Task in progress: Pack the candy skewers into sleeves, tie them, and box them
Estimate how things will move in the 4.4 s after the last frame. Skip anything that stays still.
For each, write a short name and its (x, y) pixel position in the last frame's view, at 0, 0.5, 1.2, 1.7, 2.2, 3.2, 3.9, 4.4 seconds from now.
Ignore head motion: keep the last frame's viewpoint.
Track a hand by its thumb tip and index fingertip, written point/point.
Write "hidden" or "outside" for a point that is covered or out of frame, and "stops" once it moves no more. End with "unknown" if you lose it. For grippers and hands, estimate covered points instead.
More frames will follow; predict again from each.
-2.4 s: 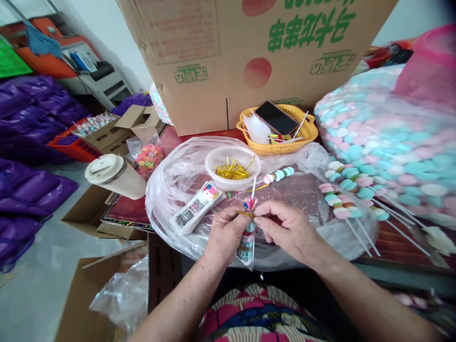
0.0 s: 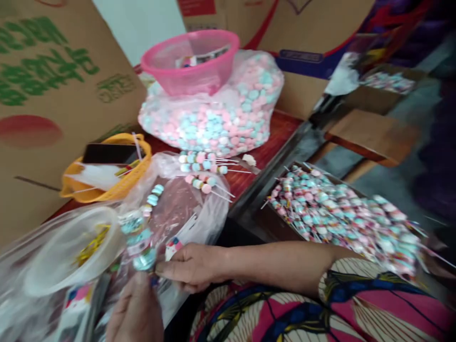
clear printed candy sleeve: hidden hidden (165, 258) (160, 245) (165, 243) (154, 255) (155, 260) (179, 251)
candy skewer with pink ends: (198, 183) (198, 183) (198, 183) (198, 183) (198, 183) (201, 214) (201, 223) (196, 233)

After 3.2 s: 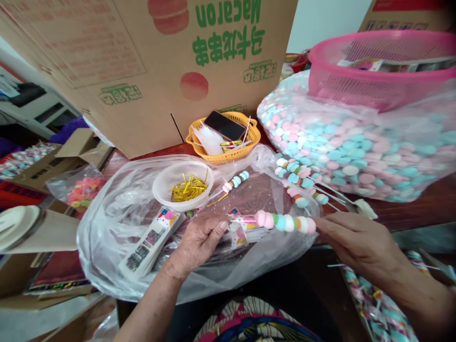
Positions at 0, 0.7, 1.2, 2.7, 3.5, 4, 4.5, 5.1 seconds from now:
clear printed candy sleeve: (238, 231) (240, 237) (250, 240) (256, 243) (232, 252) (239, 249) (247, 245) (251, 252)
candy skewer with pink ends: (286, 223) (287, 232) (273, 237) (266, 240) (254, 246) (252, 245) (249, 244) (252, 250)
left hand: (226, 224)/(233, 233) (237, 233)/(226, 251) (265, 261)/(247, 245) (266, 256)/(251, 238) (245, 280)/(237, 264) (263, 253)/(257, 235) (264, 272)/(260, 257) (249, 240)/(244, 256)
right hand: (319, 227)/(304, 223) (332, 233)/(309, 234) (298, 235)/(293, 242) (290, 240)/(293, 251) (294, 241)/(284, 245) (266, 245)/(270, 256) (281, 236)/(269, 243) (251, 234)/(230, 225)

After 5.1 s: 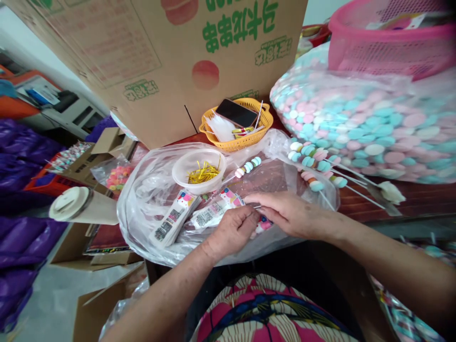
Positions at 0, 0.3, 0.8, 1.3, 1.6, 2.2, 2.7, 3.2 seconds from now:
clear printed candy sleeve: (261, 225) (250, 211) (228, 210) (204, 213) (190, 214) (210, 230) (225, 240) (238, 231)
candy skewer with pink ends: (262, 225) (252, 211) (227, 209) (205, 213) (192, 214) (212, 229) (226, 236) (239, 229)
gold twist tie: hidden hidden hidden hidden hidden hidden (260, 200) (234, 219)
left hand: (260, 214)/(255, 229) (243, 206)/(243, 217) (234, 217)/(233, 229) (207, 234)/(208, 232) (188, 221)/(197, 230) (210, 236)/(217, 239) (238, 217)/(243, 223) (243, 225)/(243, 240)
right hand: (261, 209)/(241, 202) (252, 213)/(253, 207) (236, 199)/(234, 201) (218, 230)/(224, 241) (209, 164)/(211, 167) (234, 211)/(241, 221) (264, 214)/(260, 213) (242, 227)/(241, 222)

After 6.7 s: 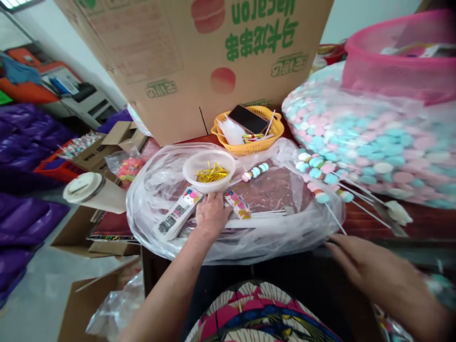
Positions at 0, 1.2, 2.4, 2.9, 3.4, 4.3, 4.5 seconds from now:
clear printed candy sleeve: (232, 203) (253, 202) (252, 204) (257, 208) (267, 218) (284, 232) hidden
candy skewer with blue end: (317, 191) (317, 191) hidden (308, 213) (308, 220) (294, 230) hidden
left hand: (228, 206)/(223, 197) (250, 207)/(246, 211) (238, 213)/(247, 206) (245, 213)/(251, 218) (259, 216)/(250, 228) (313, 264)/(297, 240) (319, 251)/(313, 207)
right hand: (314, 242)/(311, 242) (255, 204)/(257, 202) unknown

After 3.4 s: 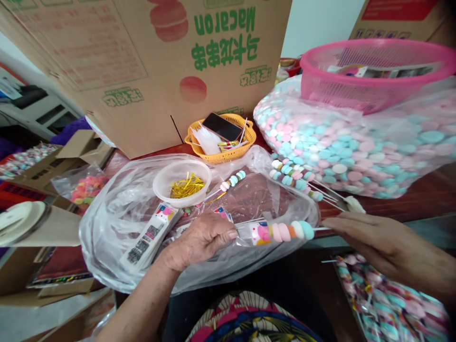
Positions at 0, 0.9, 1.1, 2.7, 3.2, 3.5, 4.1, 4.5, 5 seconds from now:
clear printed candy sleeve: (246, 234) (263, 244) hidden (251, 233) (249, 234) (246, 226) (246, 237) (245, 238) (243, 239)
candy skewer with blue end: (284, 232) (272, 243) hidden (260, 233) (259, 235) (260, 227) (255, 236) (258, 232) (252, 243)
left hand: (237, 233)/(230, 246) (292, 276)/(276, 251) (295, 262)/(287, 215) (265, 245)/(251, 230) (264, 247)/(241, 232) (265, 245)/(254, 223) (253, 270)/(252, 251) unknown
right hand: (347, 234)/(316, 227) (309, 239)/(288, 246) (294, 240)/(283, 248) (299, 238)/(286, 245) (298, 243)/(284, 250) (301, 227)/(289, 234) (304, 232)/(286, 235) (299, 237)/(286, 242) (295, 253)/(279, 253)

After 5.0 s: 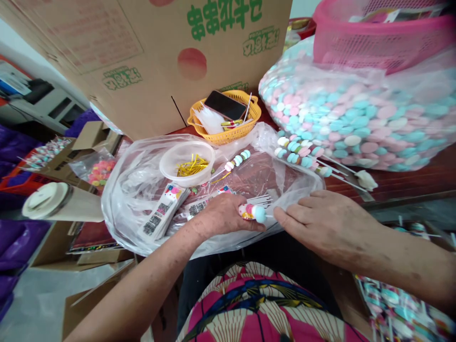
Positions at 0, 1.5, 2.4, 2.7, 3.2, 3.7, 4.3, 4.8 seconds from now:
clear printed candy sleeve: (246, 212) (249, 209) (250, 216) (249, 208) (245, 228) (249, 224) (256, 224) (246, 219)
candy skewer with blue end: (254, 213) (260, 208) (258, 215) (258, 206) (254, 223) (258, 221) (259, 223) (250, 219)
left hand: (263, 228)/(243, 219) (263, 223)/(257, 210) (268, 237)/(256, 224) (267, 235)/(263, 201) (240, 263)/(254, 240) (262, 237)/(251, 232) (280, 251)/(267, 233) (252, 234)/(249, 225)
right hand: (295, 220)/(279, 221) (311, 207)/(290, 210) (292, 208)/(281, 215) (281, 203)/(277, 210) (294, 203)/(282, 211) (295, 211)/(283, 216) (281, 220)/(272, 225) (279, 216)/(275, 223)

